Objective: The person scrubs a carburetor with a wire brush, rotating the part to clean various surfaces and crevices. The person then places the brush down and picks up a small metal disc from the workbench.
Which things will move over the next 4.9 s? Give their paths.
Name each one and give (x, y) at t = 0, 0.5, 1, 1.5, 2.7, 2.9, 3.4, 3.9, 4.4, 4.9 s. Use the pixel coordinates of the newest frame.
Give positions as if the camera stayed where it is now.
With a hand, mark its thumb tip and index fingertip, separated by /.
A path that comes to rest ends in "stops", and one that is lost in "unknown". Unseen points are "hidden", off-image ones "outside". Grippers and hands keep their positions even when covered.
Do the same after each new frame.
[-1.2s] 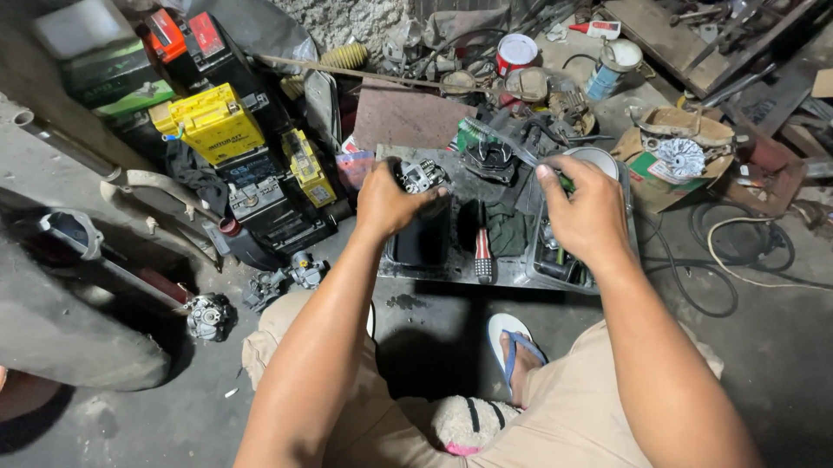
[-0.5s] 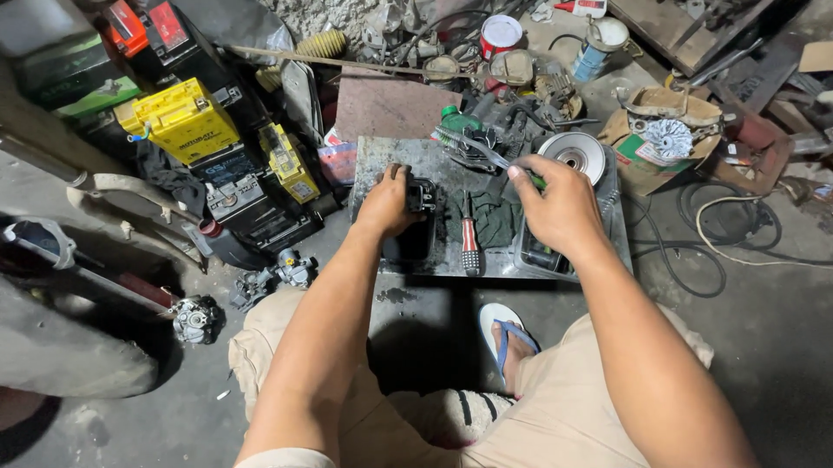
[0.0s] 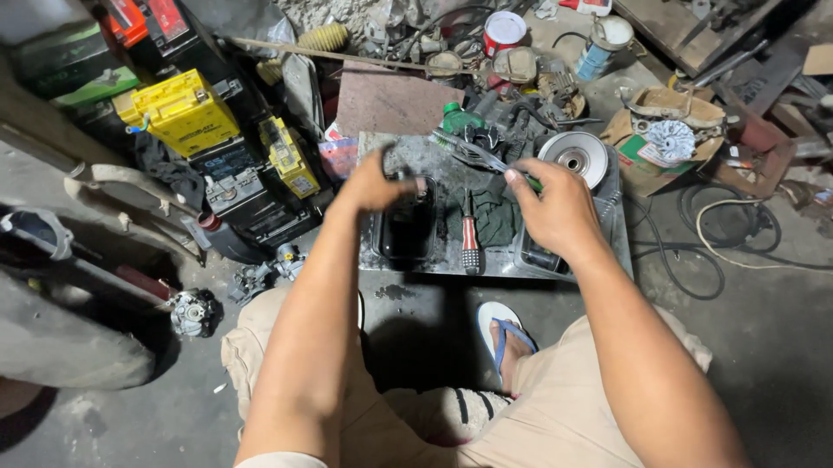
wire brush with clear handle: (484, 156) (493, 144) (524, 133) (566, 125) (564, 143) (562, 145) (570, 141) (627, 80) (521, 186) (498, 176)
silver carburetor body: hidden hidden hidden hidden hidden hidden hidden (524, 136) (469, 120) (424, 143)
left hand: (419, 187)/(394, 147) (453, 165)/(433, 134) (505, 201)/(508, 180) (563, 199)/(558, 184) (549, 220)/(547, 189) (547, 218)/(541, 188) (582, 219)/(567, 175) (530, 97)/(529, 109) (460, 108)/(465, 99) (439, 168)/(417, 112)
right hand: (516, 175)/(511, 169) (524, 171)/(522, 170) (559, 169)/(551, 168) (600, 167)/(588, 161) (589, 181)/(579, 183) (584, 182)/(577, 184) (587, 177)/(581, 183) (643, 140)/(632, 135) (532, 185)/(534, 194) (492, 217)/(499, 214)

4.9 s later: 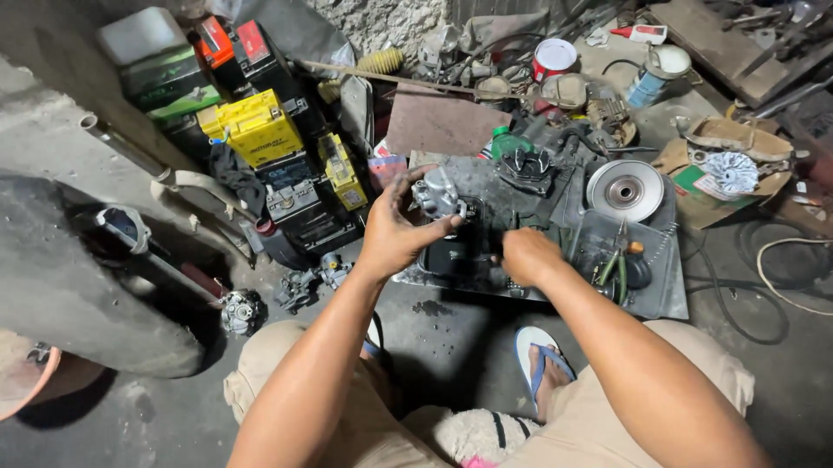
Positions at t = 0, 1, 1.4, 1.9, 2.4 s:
wire brush with clear handle: (512, 223) (462, 205) (453, 215) (448, 229) (431, 233)
silver carburetor body: (440, 198) (401, 220) (389, 217) (397, 218) (382, 221)
left hand: (457, 221)/(432, 169) (417, 243)/(384, 209) (408, 236)/(371, 206) (411, 239)/(373, 201) (396, 237)/(365, 201)
right hand: (505, 260)/(512, 256) (493, 220)/(489, 217) (475, 227)/(472, 218) (473, 233)/(470, 224) (462, 241)/(459, 233)

